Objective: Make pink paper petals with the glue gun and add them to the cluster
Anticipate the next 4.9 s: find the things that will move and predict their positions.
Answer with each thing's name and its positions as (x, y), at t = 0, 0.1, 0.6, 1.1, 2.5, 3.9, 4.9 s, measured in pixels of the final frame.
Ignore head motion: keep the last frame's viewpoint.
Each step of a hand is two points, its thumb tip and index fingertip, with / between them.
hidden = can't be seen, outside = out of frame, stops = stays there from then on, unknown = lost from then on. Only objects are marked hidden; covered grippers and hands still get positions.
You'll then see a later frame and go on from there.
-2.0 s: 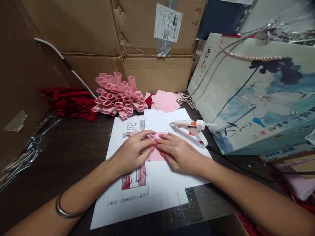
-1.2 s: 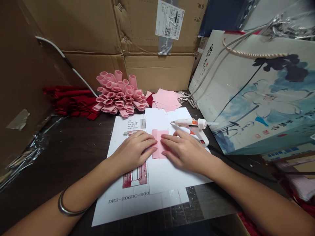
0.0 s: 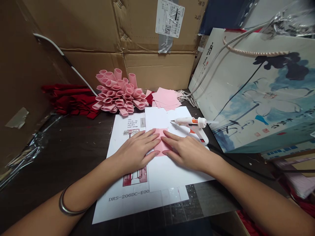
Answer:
left hand: (158, 152)/(163, 140) (158, 152)/(162, 140) (158, 153)/(162, 139) (158, 153)/(162, 137) (161, 154)/(165, 136) (161, 150)/(164, 135) (151, 144)/(161, 134)
right hand: (166, 151)/(162, 142) (166, 151)/(161, 141) (167, 151)/(163, 139) (168, 150)/(165, 141) (176, 145)/(166, 139) (177, 147)/(170, 149) (170, 163)/(160, 158)

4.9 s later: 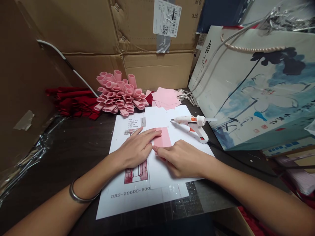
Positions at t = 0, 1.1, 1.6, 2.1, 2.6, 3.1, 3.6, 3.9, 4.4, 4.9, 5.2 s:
left hand: (151, 142)/(161, 133) (158, 153)/(163, 134) (152, 147)/(157, 144) (152, 145)/(155, 146) (153, 137)/(155, 139) (151, 137)/(155, 133) (152, 136)/(159, 130) (156, 141)/(164, 137) (156, 141)/(163, 138) (155, 141)/(164, 136) (159, 142)/(164, 136)
right hand: (169, 161)/(160, 156) (164, 152)/(156, 154) (165, 152)/(158, 157) (165, 152)/(158, 158) (165, 152)/(157, 156) (165, 152)/(156, 156) (166, 152)/(157, 156) (166, 152)/(159, 157) (166, 153)/(159, 157) (167, 158)/(160, 158) (167, 170)/(160, 165)

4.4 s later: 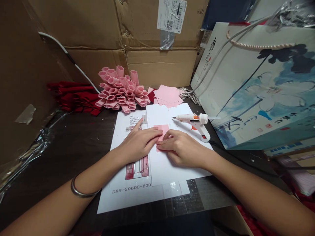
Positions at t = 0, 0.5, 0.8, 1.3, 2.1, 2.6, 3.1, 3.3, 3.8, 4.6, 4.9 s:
white hot glue gun: (195, 121) (195, 121) (195, 121) (197, 118) (193, 118) (188, 120) (186, 120) (186, 120) (187, 121) (195, 135) (200, 141)
left hand: (157, 138)/(165, 135) (157, 138)/(165, 134) (161, 139)/(165, 134) (162, 142)/(164, 137) stops
right hand: (168, 150)/(160, 154) (168, 155)/(161, 155) (168, 167)/(161, 162) (198, 135)/(220, 112) (191, 125)/(191, 127) (188, 126)/(190, 130) (186, 126)/(186, 125) (187, 127)/(186, 126) (187, 128)/(187, 127) (196, 143)/(192, 137) (199, 149)/(198, 146)

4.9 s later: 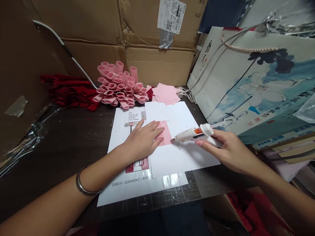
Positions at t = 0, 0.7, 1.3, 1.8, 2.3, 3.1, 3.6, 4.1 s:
white hot glue gun: (198, 134) (197, 134) (196, 133) (196, 132) (194, 132) (195, 124) (198, 132) (197, 132)
right hand: (197, 141)/(195, 140) (197, 142)/(196, 142) (196, 140)/(197, 141) (195, 140)/(194, 138) (194, 140)/(194, 137) (193, 131)/(196, 132) (198, 140)/(195, 137) (197, 140)/(195, 139)

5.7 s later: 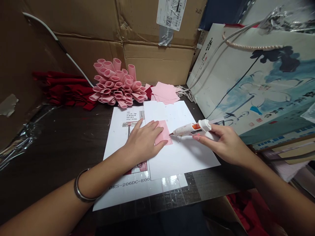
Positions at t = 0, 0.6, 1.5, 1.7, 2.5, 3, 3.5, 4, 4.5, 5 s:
white hot glue gun: (196, 129) (197, 113) (195, 112) stops
left hand: (167, 140)/(162, 135) (166, 140)/(163, 131) (168, 142)/(162, 127) (169, 143)/(161, 127) (159, 142)/(160, 128) (157, 140)/(154, 130) (153, 139)/(156, 128) (155, 141)/(155, 127) (153, 138)/(155, 127) (155, 140)/(161, 143)
right hand: (195, 137)/(193, 134) (192, 121)/(195, 126) (179, 128)/(175, 134) (170, 121)/(168, 129) (166, 135)/(159, 128) (163, 140)/(157, 128) (162, 142)/(155, 127) (160, 143)/(154, 129) (160, 143)/(152, 129) (160, 143)/(151, 135)

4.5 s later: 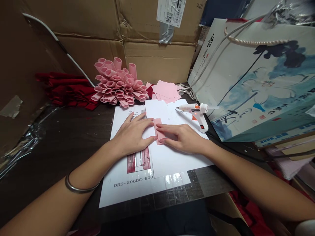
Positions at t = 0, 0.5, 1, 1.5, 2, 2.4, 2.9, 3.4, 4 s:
left hand: (155, 137)/(157, 126) (158, 139)/(163, 141) (149, 146)/(165, 142) (151, 147)/(164, 143) (150, 146)/(163, 144) (153, 147)/(162, 145) (153, 146)/(161, 144) (153, 145)/(163, 142) (155, 150)/(163, 142)
right hand: (162, 141)/(154, 128) (162, 141)/(153, 134) (171, 139)/(155, 129) (169, 134)/(155, 127) (163, 134)/(156, 125) (164, 135)/(157, 128) (169, 127)/(159, 116) (163, 132)/(157, 126) (171, 132)/(159, 128)

